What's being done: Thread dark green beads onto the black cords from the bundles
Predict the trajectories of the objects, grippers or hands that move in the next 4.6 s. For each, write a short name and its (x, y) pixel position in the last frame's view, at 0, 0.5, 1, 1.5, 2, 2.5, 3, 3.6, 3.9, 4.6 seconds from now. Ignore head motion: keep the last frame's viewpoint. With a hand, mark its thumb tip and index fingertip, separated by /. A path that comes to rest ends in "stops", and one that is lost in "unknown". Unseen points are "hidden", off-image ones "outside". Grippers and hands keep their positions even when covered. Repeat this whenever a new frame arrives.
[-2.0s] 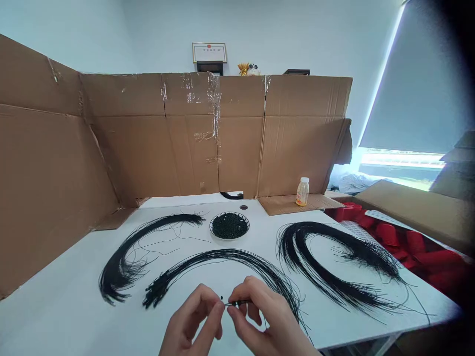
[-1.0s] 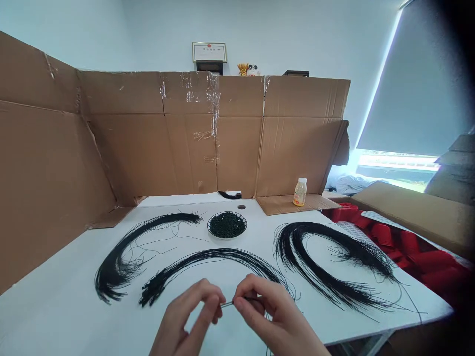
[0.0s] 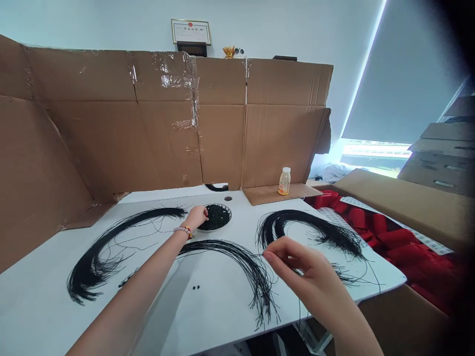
black cord with beads: (267, 256) (227, 247) (218, 273) (218, 281) (212, 290) (208, 289) (208, 288) (208, 282) (206, 277) (207, 286)
dark green bead: hidden hidden (209, 267) (210, 273) (205, 292) (199, 288) (200, 287) (207, 279) (204, 276) hidden
left hand: (214, 215)/(212, 211) (218, 229)/(215, 227) (208, 264)/(205, 259) (210, 270)/(203, 266) (202, 288)/(205, 285) (197, 284)/(202, 278) (198, 283)/(200, 279) (207, 279)/(202, 270) (203, 275)/(204, 285) (205, 281)/(203, 299)
right hand: (265, 252)/(267, 268) (232, 243)/(231, 254) (220, 268)/(225, 288) (216, 285)/(227, 297) (215, 281)/(221, 297) (211, 281)/(217, 297) (210, 284)/(217, 301) (210, 277)/(215, 291) (208, 274)/(214, 289) (208, 284)/(212, 295)

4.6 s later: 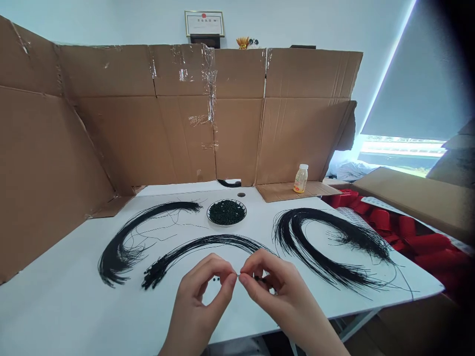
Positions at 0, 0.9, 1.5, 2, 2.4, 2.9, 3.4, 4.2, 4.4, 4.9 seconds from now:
black cord with beads: (239, 276) (251, 264) (244, 268) (238, 259) (241, 278) stops
dark green bead: (219, 278) (219, 278) (221, 272) (223, 266) (231, 275) (233, 277) stops
left hand: (236, 272)/(236, 288) (216, 277)/(223, 282) (220, 274)/(223, 281) (221, 261)/(224, 262) (234, 268)/(235, 272) (238, 271)/(235, 274) (239, 271)/(234, 272) stops
right hand: (239, 274)/(244, 285) (256, 264)/(257, 275) (246, 266)/(250, 278) (238, 255)/(242, 270) (242, 273)/(256, 293) (242, 276)/(258, 296) (241, 278)/(255, 297) (243, 271)/(252, 290) stops

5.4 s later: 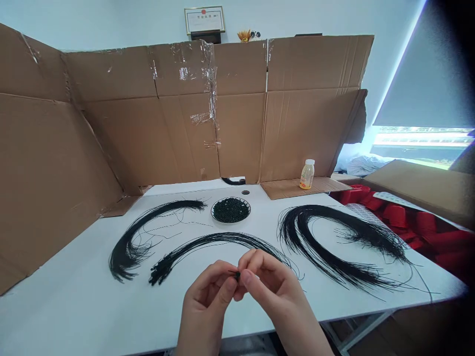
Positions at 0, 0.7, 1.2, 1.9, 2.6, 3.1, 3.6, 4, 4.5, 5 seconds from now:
black cord with beads: (239, 276) (237, 278) (237, 277) (238, 278) (238, 282) (231, 269) (228, 270) (233, 269) (232, 270) (233, 276)
dark green bead: hidden (227, 272) (229, 275) (230, 277) (236, 282) hidden hidden hidden hidden hidden
left hand: (238, 273)/(237, 271) (226, 271)/(222, 263) (235, 276)/(223, 270) (234, 277)/(226, 275) (230, 284)/(241, 284) (229, 268)/(230, 273) (220, 266)/(218, 286) (211, 263)/(209, 282) (207, 271)/(203, 288) (209, 276)/(204, 294)
right hand: (241, 268)/(248, 286) (239, 273)/(250, 293) (240, 272)/(252, 294) (238, 275)/(248, 292) (237, 282)/(246, 295) (229, 269)/(239, 280) (231, 262)/(231, 269) (247, 256)/(247, 272) (252, 272)/(258, 281) (255, 276)/(260, 280)

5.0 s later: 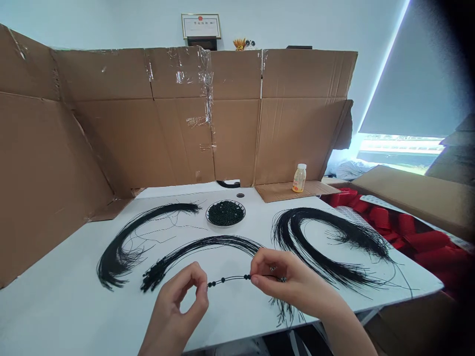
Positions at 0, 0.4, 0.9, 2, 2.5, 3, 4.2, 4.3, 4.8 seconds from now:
black cord with beads: (229, 279) (231, 283) (228, 279) (227, 282) (229, 288) (228, 290) (236, 307) (233, 303) (217, 262)
left hand: (205, 280)/(200, 299) (206, 281)/(202, 302) (212, 278)/(208, 301) (211, 275)/(210, 301) (218, 294)/(220, 300) (220, 297)/(223, 306) (233, 322)/(232, 320) (228, 318)/(228, 318) (170, 259)/(169, 260)
right hand: (250, 278)/(256, 283) (250, 283)/(254, 286) (237, 284)/(246, 291) (232, 279)/(242, 287) (229, 288)/(241, 292) (230, 283)/(241, 289) (237, 303)/(245, 308) (237, 301)/(242, 307) (259, 274)/(266, 288)

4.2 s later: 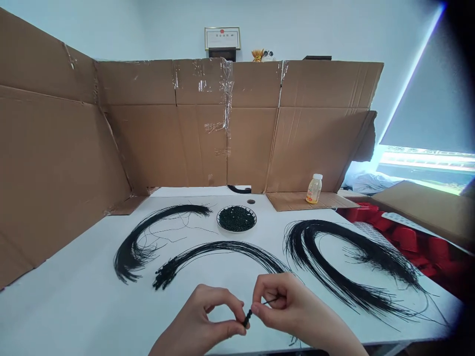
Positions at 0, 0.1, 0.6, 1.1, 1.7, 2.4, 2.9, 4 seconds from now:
black cord with beads: (249, 314) (246, 310) (229, 266) (239, 263) (229, 247) (233, 242) (231, 245) hidden
left hand: (246, 330)/(245, 328) (240, 325)/(241, 325) (183, 258)/(182, 259) (151, 259)/(151, 260) (168, 257)/(168, 260) (172, 254)/(172, 255) (169, 261)/(170, 263) (159, 251)/(158, 253)
right hand: (251, 310)/(259, 317) (250, 309)/(255, 315) (273, 283)/(280, 299) unknown

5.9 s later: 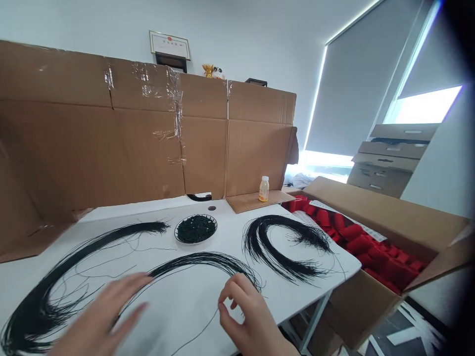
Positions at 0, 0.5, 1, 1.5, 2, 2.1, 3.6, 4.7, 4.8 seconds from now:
thin black cord: (212, 318) (245, 250) (244, 260) (238, 254) (245, 241) (245, 239) (282, 283) (201, 306) (202, 307)
thin black cord: hidden hidden hidden (246, 238) (247, 239) (247, 238) (282, 283) (203, 308) (203, 309)
left hand: (144, 307)/(149, 285) (225, 283)/(230, 284) (239, 280)/(240, 285) (243, 256)/(239, 259) (246, 236)/(243, 236) (247, 236)/(245, 237) unknown
right hand: (226, 310)/(220, 311) (247, 248)/(245, 245) (243, 253)/(243, 247) (246, 238)/(246, 233) (245, 234)/(243, 233) (245, 235)/(243, 233) (283, 248)/(281, 245) (203, 309)/(203, 296) (202, 307)/(204, 295)

